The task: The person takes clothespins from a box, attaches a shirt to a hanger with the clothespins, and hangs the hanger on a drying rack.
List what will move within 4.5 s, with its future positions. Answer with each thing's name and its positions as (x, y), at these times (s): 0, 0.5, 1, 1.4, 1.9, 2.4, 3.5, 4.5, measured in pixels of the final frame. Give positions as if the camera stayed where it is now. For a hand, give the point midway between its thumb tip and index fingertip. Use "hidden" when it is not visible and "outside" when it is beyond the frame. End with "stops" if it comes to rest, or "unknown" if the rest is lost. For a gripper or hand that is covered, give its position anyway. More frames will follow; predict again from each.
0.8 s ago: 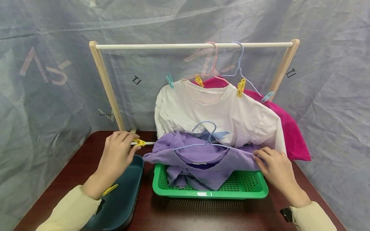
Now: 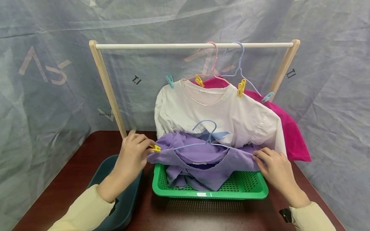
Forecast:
left hand: (153, 149) (158, 151) (159, 150) (159, 151) (162, 148) (151, 150) (123, 175) (116, 180)

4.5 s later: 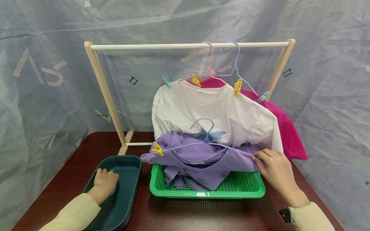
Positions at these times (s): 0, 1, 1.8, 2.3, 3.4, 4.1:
yellow clothespin: hidden hidden (118, 161) (132, 145) (171, 140) (196, 155)
left hand: (114, 182) (115, 182) (121, 164) (134, 147) (170, 141) (193, 155)

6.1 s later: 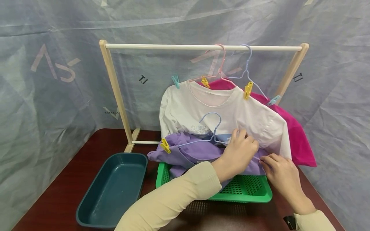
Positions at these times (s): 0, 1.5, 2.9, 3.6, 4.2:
purple T-shirt: (199, 156) (196, 154) (225, 171) (205, 172) (205, 171)
left hand: (251, 148) (253, 154) (229, 155) (178, 137) (158, 147)

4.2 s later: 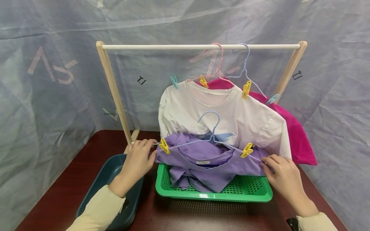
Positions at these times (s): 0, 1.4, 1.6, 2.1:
yellow clothespin: (165, 146) (148, 121) (144, 112) (133, 87)
yellow clothespin: (247, 150) (242, 122) (239, 112) (229, 88)
purple T-shirt: (205, 171) (203, 156) (201, 151) (196, 139)
light blue wire hanger: (212, 138) (202, 107) (197, 97) (188, 70)
left hand: (157, 148) (140, 130) (136, 121) (124, 98)
right hand: (262, 162) (262, 136) (259, 127) (252, 106)

